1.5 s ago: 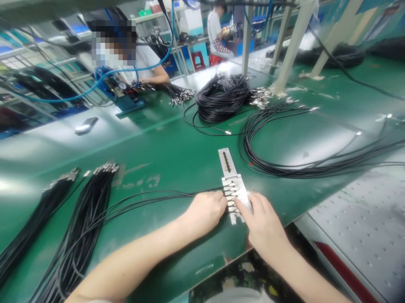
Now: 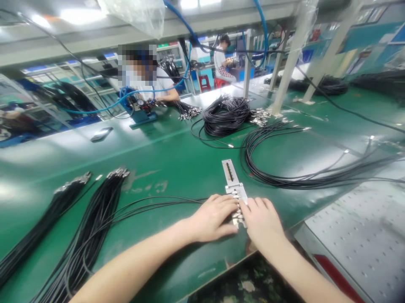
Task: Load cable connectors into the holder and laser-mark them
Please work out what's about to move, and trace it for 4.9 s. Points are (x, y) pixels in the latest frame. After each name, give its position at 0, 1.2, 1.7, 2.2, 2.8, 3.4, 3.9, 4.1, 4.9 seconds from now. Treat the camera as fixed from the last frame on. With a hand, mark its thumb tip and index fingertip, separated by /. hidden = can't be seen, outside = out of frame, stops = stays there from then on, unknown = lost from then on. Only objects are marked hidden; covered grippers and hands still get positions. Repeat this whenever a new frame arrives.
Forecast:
hinged metal connector holder: (237, 200) (237, 200) (237, 200) (237, 200) (237, 200) (237, 200) (241, 204) (243, 206) (245, 206)
small bunch of black cables with connectors: (136, 207) (158, 197) (150, 199) (143, 205) (160, 198) (152, 201) (160, 201) stops
left hand: (238, 229)/(238, 207) (223, 204)/(227, 210) (223, 205)/(226, 210) (224, 193)/(223, 195) (225, 192)/(225, 200) (233, 207)/(235, 198) (241, 231)/(241, 205) (243, 233)/(242, 207) (245, 225)/(244, 210)
right hand: (250, 213)/(242, 204) (250, 211)/(238, 200) (248, 211)/(239, 201) (248, 203)/(236, 192) (244, 201)/(236, 192) (248, 186)/(239, 182) (234, 172)/(229, 169) (234, 171)/(229, 168) (238, 171)/(231, 172)

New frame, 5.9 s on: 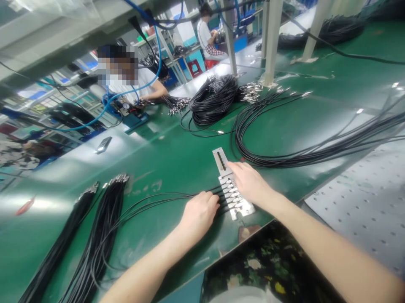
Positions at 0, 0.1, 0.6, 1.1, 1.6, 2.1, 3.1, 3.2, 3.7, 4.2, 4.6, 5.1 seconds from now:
small bunch of black cables with connectors: (144, 203) (143, 204) (155, 193) (162, 184) (140, 191) (123, 207) (134, 203) (135, 202) (141, 197) (136, 203) stops
left hand: (216, 203)/(215, 205) (217, 203)/(215, 206) (218, 203)/(221, 208) (229, 203)/(233, 205) (220, 209)/(221, 213) (220, 203)/(219, 208) (219, 200)/(222, 205) (219, 201)/(222, 204) (213, 208)/(223, 199) (217, 206)/(227, 199) (232, 226)/(234, 198) (232, 220)/(234, 199)
right hand: (236, 173)/(226, 165) (239, 188)/(231, 177) (232, 212)/(234, 193) (237, 211)/(236, 191) (231, 192)/(227, 193) (230, 196)/(225, 196) (250, 204)/(231, 195) (249, 204)/(230, 194) (244, 204)/(230, 195) (254, 200)/(233, 192) (260, 201)/(239, 196) (230, 167)/(217, 164)

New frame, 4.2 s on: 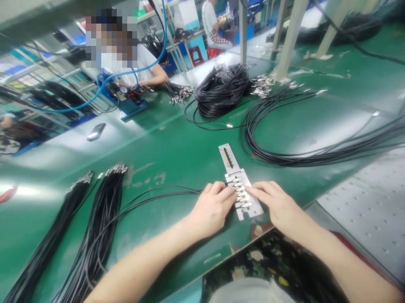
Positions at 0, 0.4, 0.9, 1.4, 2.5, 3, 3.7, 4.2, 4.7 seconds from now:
hinged metal connector holder: (241, 190) (241, 190) (243, 190) (242, 190) (246, 194) (338, 194) outside outside outside
small bunch of black cables with connectors: (142, 197) (144, 196) (144, 196) (144, 196) (127, 211) (168, 204) (399, 282) outside outside
left hand: (228, 203)/(238, 196) (245, 224)/(246, 196) (246, 218)/(246, 197) (244, 237)/(243, 206) (236, 180)/(240, 174) (330, 189)/(330, 179) (385, 209)/(388, 208) outside outside/(399, 223)
right hand: (268, 199)/(246, 189) (275, 200)/(252, 194) (243, 164)/(228, 159) (219, 152)/(222, 150) (243, 219)/(249, 211) unknown

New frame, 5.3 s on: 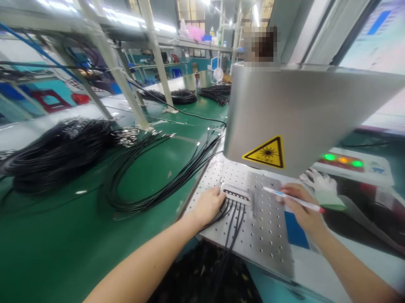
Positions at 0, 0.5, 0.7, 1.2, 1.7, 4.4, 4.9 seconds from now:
small bunch of black cables with connectors: (229, 244) (228, 242) (228, 242) (228, 241) (227, 244) (227, 227) (227, 227)
white marker pen with red end: (294, 199) (245, 186) (242, 187) (258, 189) (280, 190) (294, 212) (294, 212)
right hand: (283, 197)/(280, 193) (236, 185)/(234, 191) (232, 187)/(233, 194) (249, 189)/(251, 197) (268, 188)/(264, 188) (306, 219)/(304, 214) (307, 219)/(304, 214)

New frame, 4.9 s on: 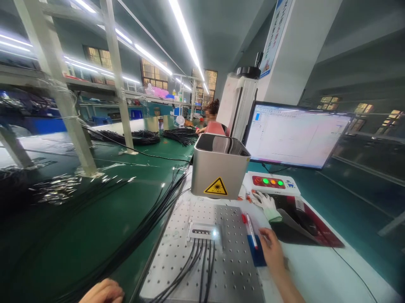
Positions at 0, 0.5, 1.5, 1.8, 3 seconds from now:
hinged metal connector holder: (203, 231) (203, 231) (206, 231) (205, 215) (204, 232)
small bunch of black cables with connectors: (198, 274) (198, 274) outside outside outside
right hand: (261, 235)/(259, 231) (261, 235)/(260, 231) (222, 235)/(219, 224) (208, 224)/(209, 208) (217, 239)/(216, 236)

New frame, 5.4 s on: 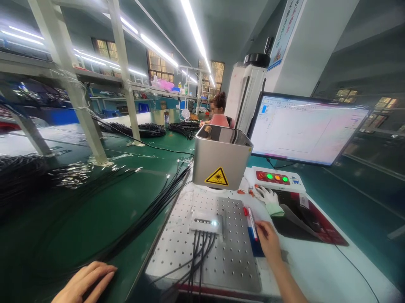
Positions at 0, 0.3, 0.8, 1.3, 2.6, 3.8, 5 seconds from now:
hinged metal connector holder: (206, 222) (206, 222) (206, 222) (206, 220) outside outside outside
small bunch of black cables with connectors: (196, 265) (196, 265) (196, 265) (196, 278) hidden hidden hidden
right hand: (258, 226)/(255, 224) (258, 226)/(255, 223) (248, 224)/(246, 219) (219, 230)/(217, 215) outside outside outside

